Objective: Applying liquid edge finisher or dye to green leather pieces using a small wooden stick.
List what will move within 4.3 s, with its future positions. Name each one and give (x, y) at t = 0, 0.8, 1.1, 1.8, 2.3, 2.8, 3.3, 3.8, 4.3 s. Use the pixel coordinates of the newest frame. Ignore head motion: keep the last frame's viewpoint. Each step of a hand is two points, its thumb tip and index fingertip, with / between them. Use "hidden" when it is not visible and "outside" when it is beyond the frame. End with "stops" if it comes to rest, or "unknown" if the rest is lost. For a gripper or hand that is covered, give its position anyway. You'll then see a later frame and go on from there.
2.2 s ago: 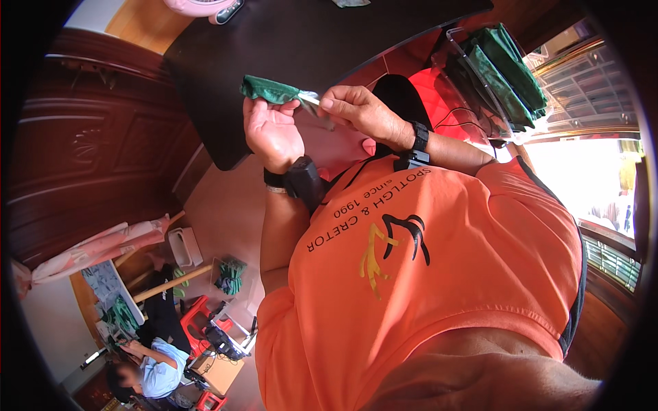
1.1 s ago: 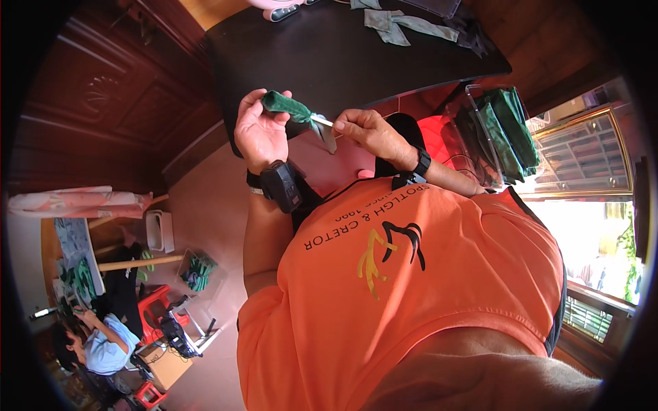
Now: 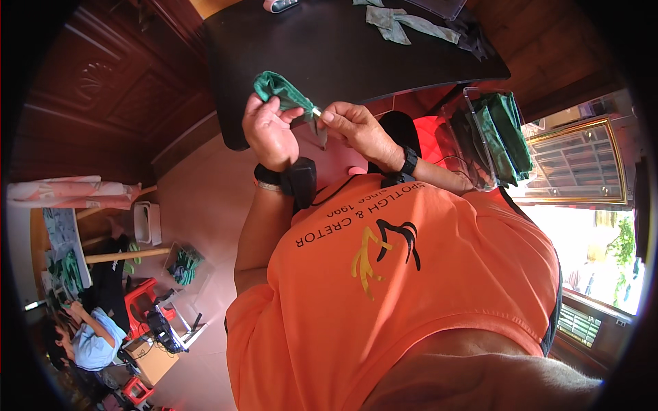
green and grey fabric piece: (289, 96) (285, 110) (285, 112) (290, 117) (294, 102) (290, 103) (289, 110) (281, 111) (290, 108)
thin wooden stick: (316, 112) (315, 119) (314, 122) (317, 127) (325, 114) (321, 115) (322, 120) (314, 122) (320, 117)
left hand: (271, 98)/(274, 85) (252, 104)/(252, 88) (249, 96)/(248, 94) (256, 99)/(258, 98) (264, 102)/(268, 88) (261, 105)/(261, 92) (260, 105)/(266, 96) (244, 100)/(256, 100) (257, 102)/(271, 96)
right hand: (326, 113)/(322, 127) (326, 121)/(325, 133) (325, 125)/(323, 135) (329, 131)/(326, 141) (337, 119)/(335, 132) (331, 121)/(328, 133) stops

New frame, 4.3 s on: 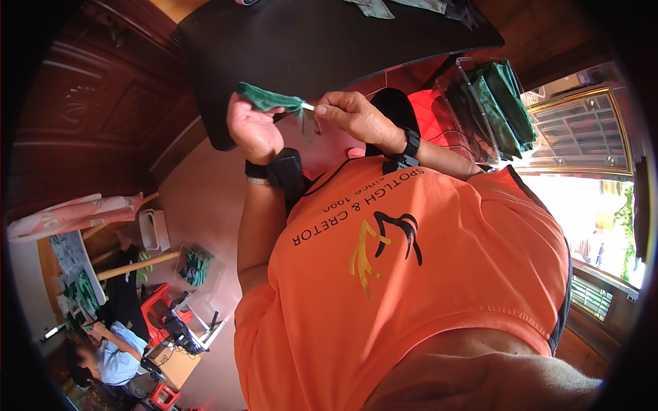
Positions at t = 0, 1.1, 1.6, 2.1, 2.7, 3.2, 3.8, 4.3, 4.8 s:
green and grey fabric piece: (275, 101) (281, 99) (286, 101) (290, 102) (285, 101) (295, 109) (300, 109) (297, 126) (299, 132)
thin wooden stick: (307, 106) (314, 104) (318, 109) (319, 112) (322, 103) (324, 96) (331, 94) (328, 119) (333, 130)
left hand: (240, 99)/(252, 92) (246, 96)/(252, 82) (243, 94)/(255, 83) (260, 87)/(271, 96) (253, 88)/(264, 89) (258, 90)/(277, 91) (265, 90)/(289, 98) (271, 90)/(297, 102) (264, 89)/(288, 100)
right hand: (317, 113)/(317, 123) (323, 106)/(323, 119) (324, 111)/(324, 126) (323, 108)/(324, 127) (320, 104)/(320, 118) (336, 98)/(332, 93) (348, 97)/(341, 89) (346, 119)/(338, 112) (345, 132)/(337, 130)

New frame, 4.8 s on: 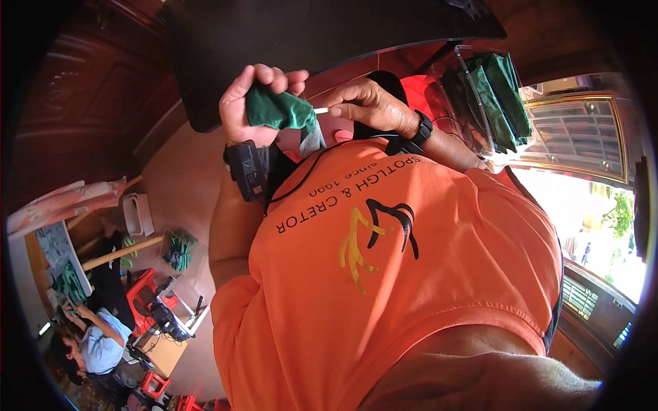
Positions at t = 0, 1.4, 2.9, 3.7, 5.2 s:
green and grey fabric piece: (284, 111) (247, 82) (283, 54) (247, 82) (260, 82)
thin wooden stick: (320, 110) (312, 76) outside (227, 82) (289, 24)
left hand: (248, 66)/(272, 77) (248, 75)/(252, 71) (278, 88)/(282, 74) (248, 67)/(242, 54) (230, 72)/(231, 67)
right hand: (333, 112)/(325, 111) (347, 85)/(347, 79) (277, 41)/(282, 41) (252, 87)/(253, 79) (259, 75)/(270, 91)

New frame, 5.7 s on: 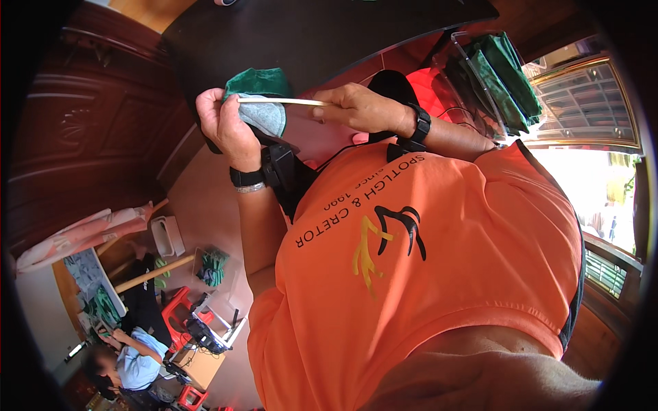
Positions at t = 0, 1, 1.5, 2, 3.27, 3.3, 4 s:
green and grey fabric piece: (259, 99) (274, 77) (278, 110) (254, 115) stops
thin wooden stick: (285, 101) (303, 94) (301, 105) (291, 90) (278, 113) (278, 113) (278, 106)
left hand: (228, 96)/(225, 93) (255, 91)/(251, 90) (251, 95)/(269, 89) (212, 105)/(229, 96) (214, 109)/(235, 95) (215, 109)/(236, 93) (209, 111)/(232, 94)
right hand: (317, 113)/(312, 112) (325, 108)/(321, 113) (315, 116)/(316, 137) (333, 95)/(327, 95) (319, 112)/(311, 108) stops

